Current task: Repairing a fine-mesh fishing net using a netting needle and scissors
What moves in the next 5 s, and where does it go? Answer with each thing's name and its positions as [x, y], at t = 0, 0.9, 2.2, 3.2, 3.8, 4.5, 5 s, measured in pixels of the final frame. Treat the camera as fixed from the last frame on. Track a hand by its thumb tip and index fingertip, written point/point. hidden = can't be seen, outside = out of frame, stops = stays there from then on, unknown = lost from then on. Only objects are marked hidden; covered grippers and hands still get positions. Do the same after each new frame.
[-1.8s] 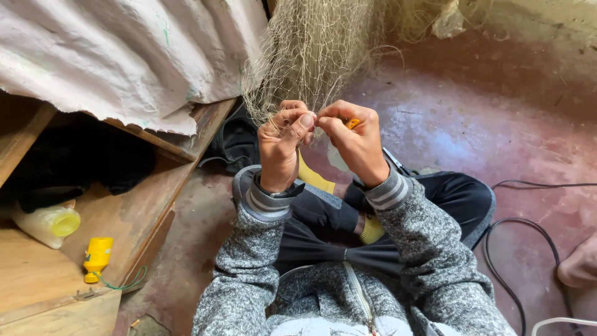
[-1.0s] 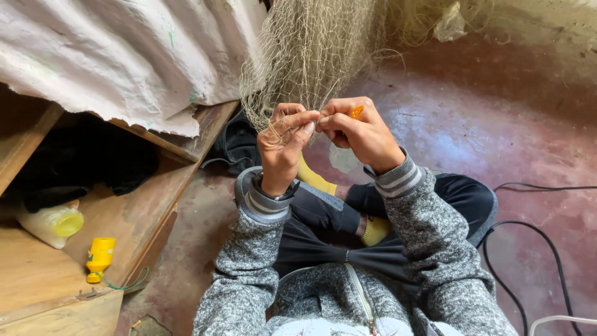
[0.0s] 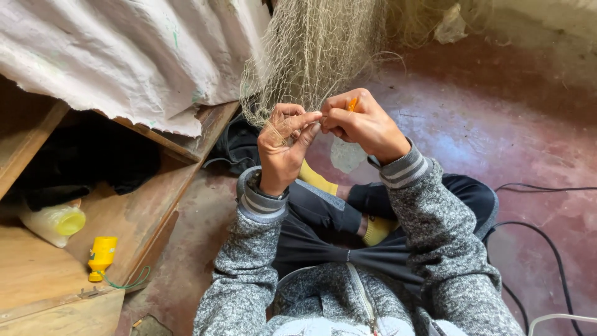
orange netting needle: [353, 105] [352, 107] [356, 129] [339, 167] [368, 121] [356, 157] [360, 124]
fine-mesh fishing net: [315, 51] [318, 52] [319, 53] [334, 48] [331, 50] stops
left hand: [319, 126]/[319, 114] [321, 129]/[319, 118] [308, 122]/[311, 123] [330, 115]/[332, 123] [323, 119]/[325, 108] [333, 121]/[330, 122] [322, 122]/[322, 121]
right hand: [325, 120]/[327, 130] [325, 127]/[332, 138] [319, 127]/[315, 124] [330, 138]/[328, 135] [335, 120]/[332, 134] [333, 139]/[325, 142] [329, 127]/[328, 141]

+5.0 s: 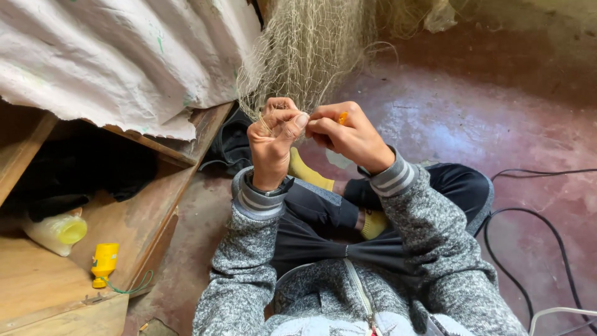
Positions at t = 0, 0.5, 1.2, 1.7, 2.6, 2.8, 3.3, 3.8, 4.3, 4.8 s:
orange netting needle: [342, 118] [339, 112] [340, 115] [343, 121] [339, 114] [331, 107] [348, 120] [341, 154] [342, 167] [346, 177]
left hand: [305, 118]/[306, 116] [305, 127]/[307, 118] [306, 131]/[306, 125] [293, 119]/[295, 121] [297, 111]/[301, 115] [298, 109]/[302, 110] [285, 100]/[289, 102] [284, 97]/[289, 99] [288, 100]/[293, 104] [289, 104]/[291, 106]
right hand: [312, 122]/[312, 137] [311, 131]/[313, 144] [310, 134]/[310, 148] [307, 124]/[299, 121] [320, 91]/[314, 107] [316, 87]/[318, 92] [314, 112]/[309, 118] [315, 144]/[297, 136] [320, 160]/[300, 152] [319, 164]/[298, 161]

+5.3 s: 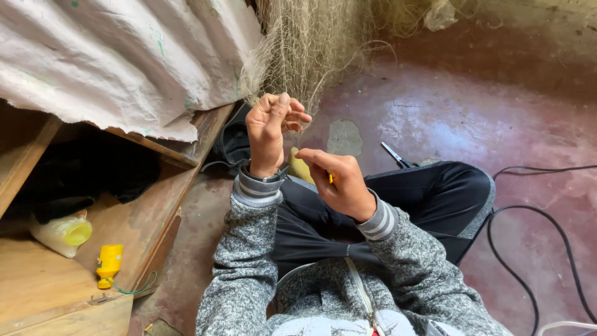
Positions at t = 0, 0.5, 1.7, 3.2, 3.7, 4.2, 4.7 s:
orange netting needle: [331, 178] [303, 188] [345, 111] [360, 97] [350, 87] [331, 90] [311, 94]
fine-mesh fishing net: [310, 47] [314, 46] [289, 35] [318, 33] [317, 32] [318, 36] [311, 32]
left hand: [282, 95]/[287, 112] [293, 101]/[292, 104] [272, 84]/[276, 86] [292, 90]/[294, 90] [289, 91]/[290, 91] [294, 94]/[297, 94] [290, 97]/[290, 96]
right hand: [312, 162]/[295, 155] [301, 162]/[289, 150] [342, 115]/[328, 99] [363, 74]/[347, 61] [322, 88]/[319, 93] [357, 88]/[336, 72] [307, 91]/[306, 87]

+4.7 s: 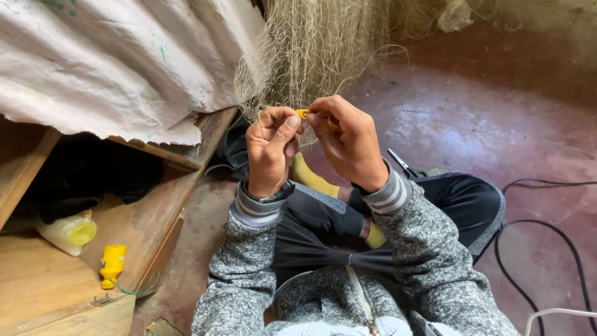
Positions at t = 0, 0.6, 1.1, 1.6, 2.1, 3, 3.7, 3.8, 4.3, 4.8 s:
orange netting needle: [315, 118] [317, 101] [329, 99] [327, 113] [317, 120] [301, 129] [367, 124] [393, 116] [347, 169] [331, 221]
fine-mesh fishing net: [317, 51] [307, 52] [316, 52] [305, 53] stops
left hand: [293, 117]/[294, 116] [293, 122]/[292, 123] [287, 126]/[289, 129] [273, 128]/[277, 129] [276, 130]/[279, 131] [279, 131]/[283, 131] [280, 135]/[282, 138] stops
right hand: [312, 114]/[310, 110] [326, 103]/[315, 96] [342, 97]/[356, 93] [355, 157]/[347, 90] [308, 127]/[289, 135] [285, 130]/[281, 125] [382, 127]/[380, 117] [401, 119]/[395, 110] [331, 172]/[319, 171] [330, 222]/[309, 227]

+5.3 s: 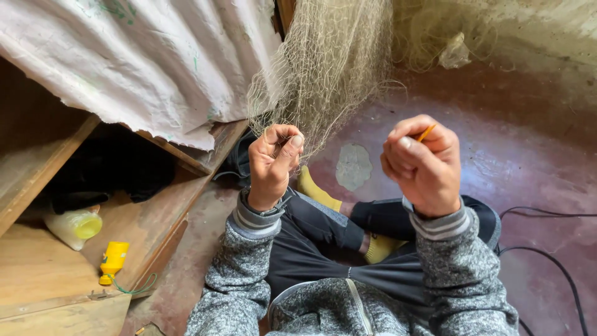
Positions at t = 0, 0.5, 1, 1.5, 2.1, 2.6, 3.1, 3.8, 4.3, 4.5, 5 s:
orange netting needle: [424, 134] [407, 125] [356, 110] [340, 99] [341, 110] [349, 111] [339, 119] [326, 103] [331, 81] [329, 83] [324, 89]
fine-mesh fishing net: [328, 63] [324, 62] [325, 61] [327, 54] [323, 54] [325, 53] [325, 49] [332, 14] [323, 7] stops
left hand: [297, 136]/[300, 136] [292, 125]/[287, 115] [304, 127]/[311, 119] [292, 118]/[297, 105] [290, 121]/[289, 106] [302, 127]/[310, 117] [315, 110]/[312, 104] [300, 87]/[302, 88] [294, 77]/[296, 77] [301, 68]/[299, 68] [304, 68]/[303, 64]
right hand: [401, 141]/[391, 136] [385, 134]/[377, 130] [335, 111]/[325, 94] [317, 105]/[312, 104] [314, 108]/[310, 103] [319, 108]/[315, 101] [318, 102]/[314, 99] [311, 87]/[303, 83] [306, 73]/[302, 68] [306, 69]/[302, 64] [312, 68]/[306, 67]

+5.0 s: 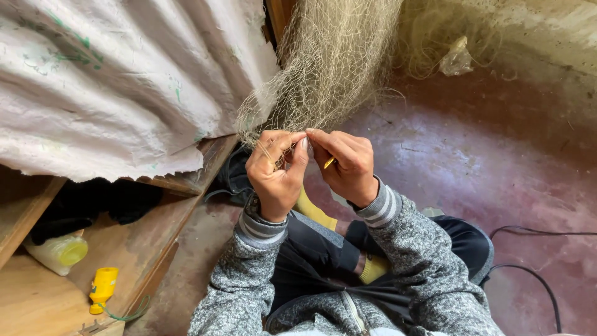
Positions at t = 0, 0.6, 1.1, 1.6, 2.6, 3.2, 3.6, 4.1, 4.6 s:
orange netting needle: [329, 162] [364, 153] [337, 170] [339, 165] [333, 150] [339, 149] [345, 157] [366, 156] [359, 154]
fine-mesh fishing net: [331, 70] [333, 72] [329, 80] [325, 83] [328, 80] [326, 84] [334, 85] [332, 85] [321, 89]
left hand: [306, 139]/[306, 136] [298, 147]/[299, 147] [301, 155]/[301, 152] [299, 156]/[301, 151] [294, 153]/[295, 154] [296, 168]/[293, 165] [309, 150]/[309, 144] [292, 147]/[296, 149] [271, 156]/[278, 158]
right hand: [315, 138]/[309, 138] [343, 132]/[336, 114] [308, 159]/[305, 158] [311, 157]/[309, 158] [307, 145]/[299, 140] [307, 152]/[307, 156] [312, 150]/[310, 150] [335, 149]/[331, 149] [358, 157]/[355, 155]

